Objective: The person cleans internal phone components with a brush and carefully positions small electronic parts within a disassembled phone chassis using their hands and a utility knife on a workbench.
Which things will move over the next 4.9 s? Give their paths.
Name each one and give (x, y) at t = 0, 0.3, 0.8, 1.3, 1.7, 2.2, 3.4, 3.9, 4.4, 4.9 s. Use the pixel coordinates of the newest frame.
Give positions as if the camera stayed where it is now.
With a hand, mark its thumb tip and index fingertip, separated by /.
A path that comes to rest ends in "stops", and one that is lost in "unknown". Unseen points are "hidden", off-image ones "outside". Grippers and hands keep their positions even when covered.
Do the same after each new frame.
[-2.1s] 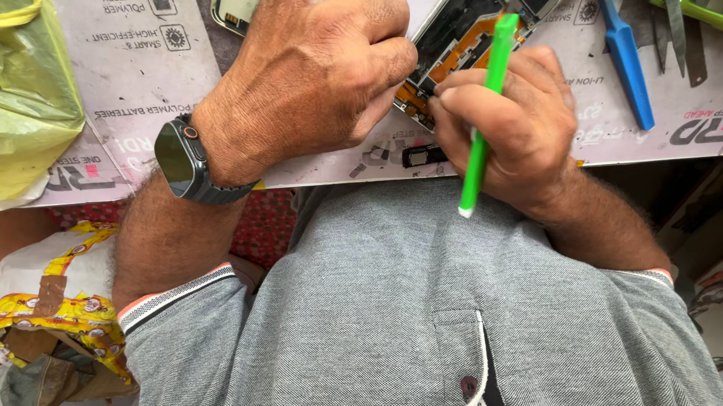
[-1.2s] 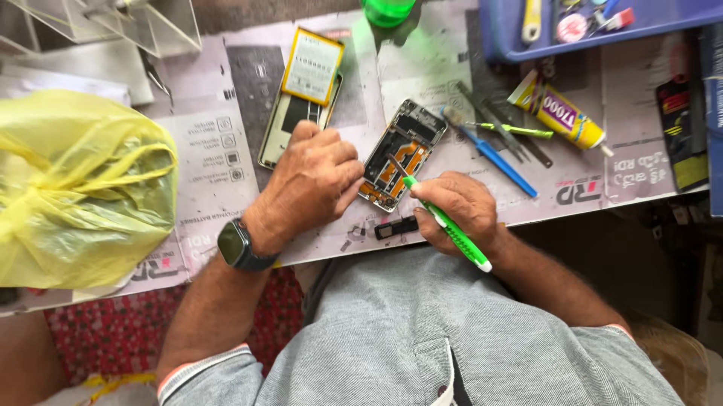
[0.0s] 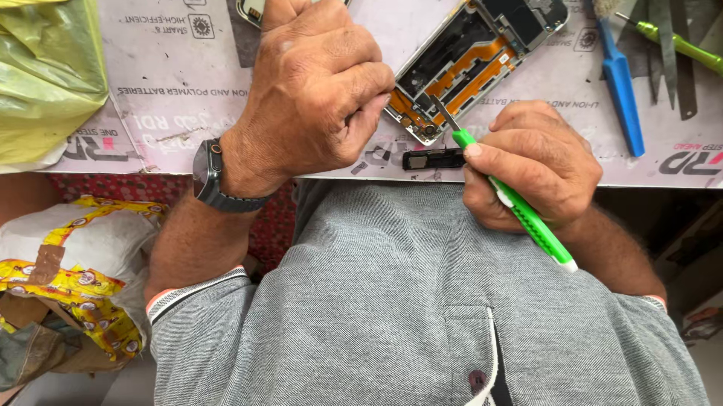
green utility knife: (505, 191) (500, 189) (477, 186) (454, 182) (460, 188) (503, 195) (572, 217) (502, 266) (496, 259) (493, 258)
open phone chassis with orange flex cables: (472, 59) (471, 51) (469, 52) (465, 52) (465, 53) (464, 55) (450, 49) (471, 52) (476, 69) (481, 70)
left hand: (374, 88)/(378, 89) (372, 84)/(375, 85) (368, 85)/(377, 81) (380, 84)/(377, 79) (377, 81)/(374, 81) (377, 72)/(376, 75) (429, 32)/(441, 23) (463, 26)/(465, 46) (462, 53)/(470, 65) (468, 49)/(464, 61)
right hand: (466, 154)/(475, 145) (451, 157)/(465, 147) (433, 161)/(439, 147) (422, 175)/(424, 158) (432, 178)/(433, 162) (457, 169)/(475, 157) (541, 177)/(577, 176) (453, 249)/(463, 247) (448, 237)/(449, 233) (442, 235)/(446, 234)

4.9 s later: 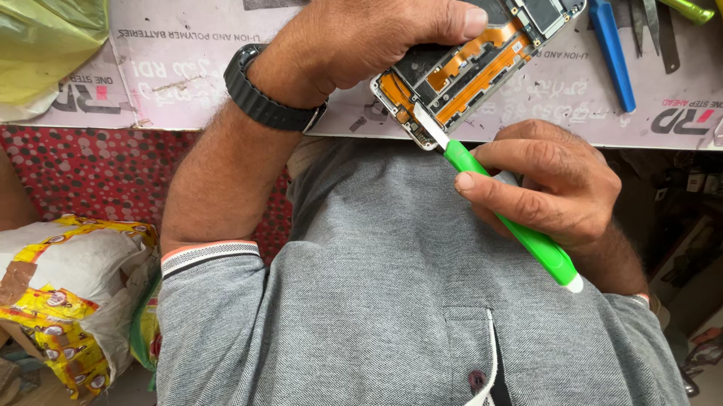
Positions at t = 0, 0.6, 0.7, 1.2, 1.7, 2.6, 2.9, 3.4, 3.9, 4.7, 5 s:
green utility knife: (502, 204) (497, 203) (495, 202) (500, 188) (515, 190) (562, 198) (549, 205) (583, 175) (560, 159) (508, 136) (510, 137)
left hand: (470, 21)/(464, 41) (471, 24)/(454, 46) (473, 21)/(454, 46) (466, 19)/(458, 40) (480, 29)/(459, 55) (480, 17)/(473, 36) (482, 20)/(474, 35) (466, 34)/(448, 40) unknown
right hand: (449, 194)/(458, 178) (445, 190)/(452, 177) (445, 193)/(448, 177) (450, 183)/(450, 167) (468, 190)/(477, 162) (530, 189)/(564, 151) (499, 192)/(520, 178) (543, 151)/(561, 145) (519, 147)/(533, 129) (478, 112)/(491, 93) (476, 115)/(491, 96)

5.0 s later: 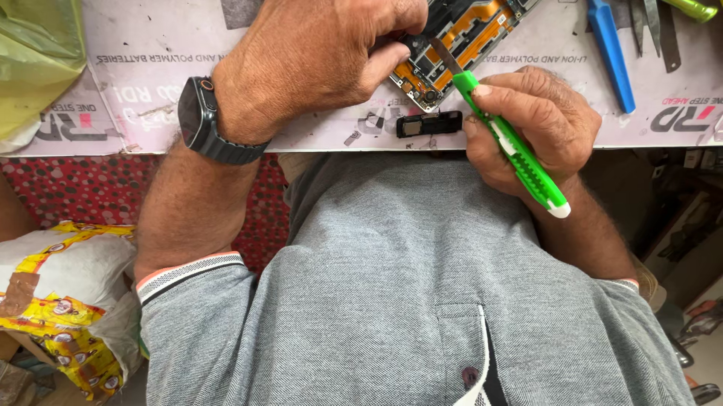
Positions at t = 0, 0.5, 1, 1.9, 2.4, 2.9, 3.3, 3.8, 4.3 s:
green utility knife: (504, 133) (489, 147) (480, 147) (478, 148) (479, 150) (481, 151) (490, 149) (479, 175) (475, 167)
left hand: (396, 50)/(404, 33) (397, 45)/(405, 31) (398, 41)/(407, 30) (395, 35)/(402, 29) (395, 39)/(400, 32) (396, 40)/(404, 30) (398, 48)/(400, 43) (404, 52)/(412, 35) (399, 48)/(398, 41)
right hand: (469, 109)/(483, 90) (459, 116)/(468, 107) (449, 118)/(452, 108) (448, 121)/(453, 111) (451, 121)/(455, 112) (451, 122)/(457, 113) (461, 122)/(469, 110) (443, 157)/(446, 145) (444, 154)/(443, 141)

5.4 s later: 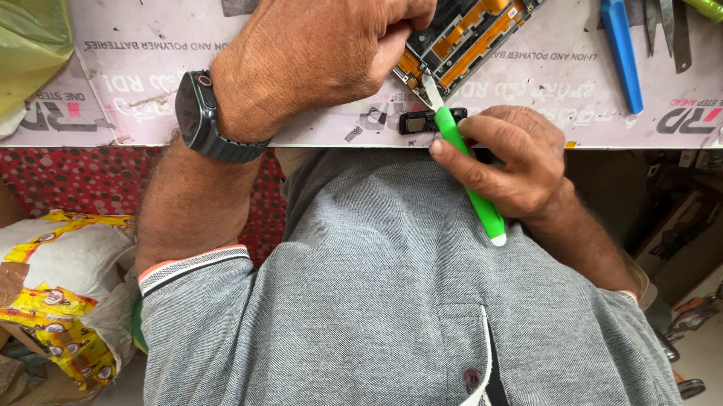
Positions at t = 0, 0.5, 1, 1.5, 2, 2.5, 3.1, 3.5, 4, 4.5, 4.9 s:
left hand: (402, 32)/(407, 26) (399, 33)/(407, 28) (396, 28)/(405, 26) (397, 35)/(405, 21) (400, 41)/(404, 35) (388, 37)/(401, 39) (408, 48)/(407, 33) (398, 53)/(398, 51) (397, 68)/(386, 61) (408, 60)/(390, 58) (412, 59)/(394, 56)
right hand: (436, 155)/(430, 147) (441, 155)/(436, 147) (443, 157)/(438, 144) stops

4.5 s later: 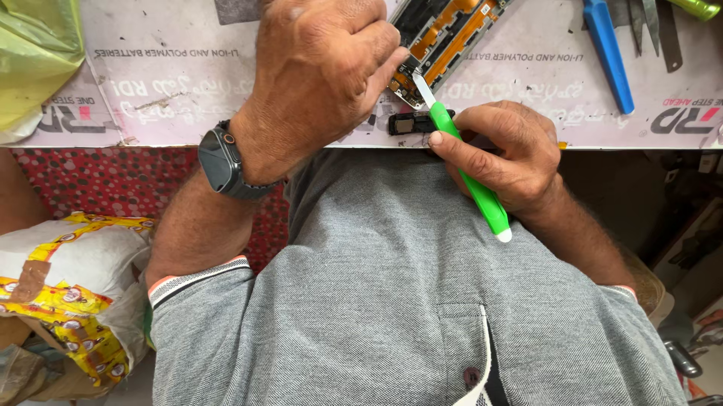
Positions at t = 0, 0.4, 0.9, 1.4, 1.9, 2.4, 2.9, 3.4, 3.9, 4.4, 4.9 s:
green utility knife: (463, 160) (463, 165) (504, 165) (491, 156) (478, 163) (478, 165) (478, 166) (479, 176) (491, 186) (580, 231) (557, 225)
open phone chassis with orange flex cables: (448, 27) (445, 32) (439, 37) (435, 41) (431, 40) (431, 41) (432, 44) (440, 54) (445, 59) (441, 110) (431, 108)
left hand: (395, 56)/(377, 55) (399, 55)/(380, 53) (399, 55)/(376, 58) (395, 55)/(377, 57) (391, 59)/(376, 60) (390, 60)/(376, 60) (395, 62)/(377, 59) (396, 67)/(372, 59) (393, 59)/(370, 51) (389, 39)/(372, 21) (385, 23)/(365, 12)
right hand: (435, 147)/(433, 136) (435, 145)/(432, 140) (468, 136)/(478, 127) (462, 119)/(472, 114) (454, 130)/(454, 126) (452, 131)/(454, 127) (451, 133)/(455, 127) (449, 137)/(449, 135) (452, 135)/(457, 130) (540, 120)/(570, 105) (505, 92)/(535, 87)

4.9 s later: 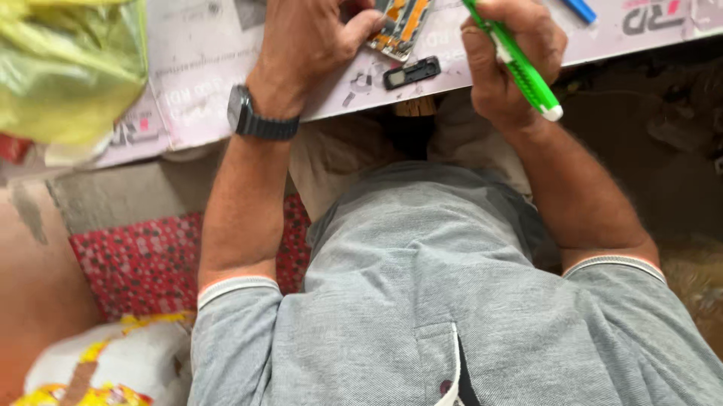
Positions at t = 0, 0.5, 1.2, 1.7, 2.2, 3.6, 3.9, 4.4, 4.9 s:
green utility knife: (506, 45) (509, 50) outside stops
open phone chassis with orange flex cables: (404, 11) outside outside stops
small black speaker module: (411, 73) (411, 73) (411, 73) (411, 73) (411, 73) (405, 81) (421, 65) (386, 52) (376, 54)
left hand: (377, 16)/(363, 15) (395, 23)/(384, 22) (366, 12)/(362, 8) unknown
right hand: (470, 23)/(487, 8) (471, 35)/(487, 18) (493, 11)/outside (498, 37)/(498, 15) (444, 83)/(449, 63) (423, 95)/(425, 72) (440, 76)/(446, 59) (417, 60)/(418, 47) (407, 80)/(399, 50)

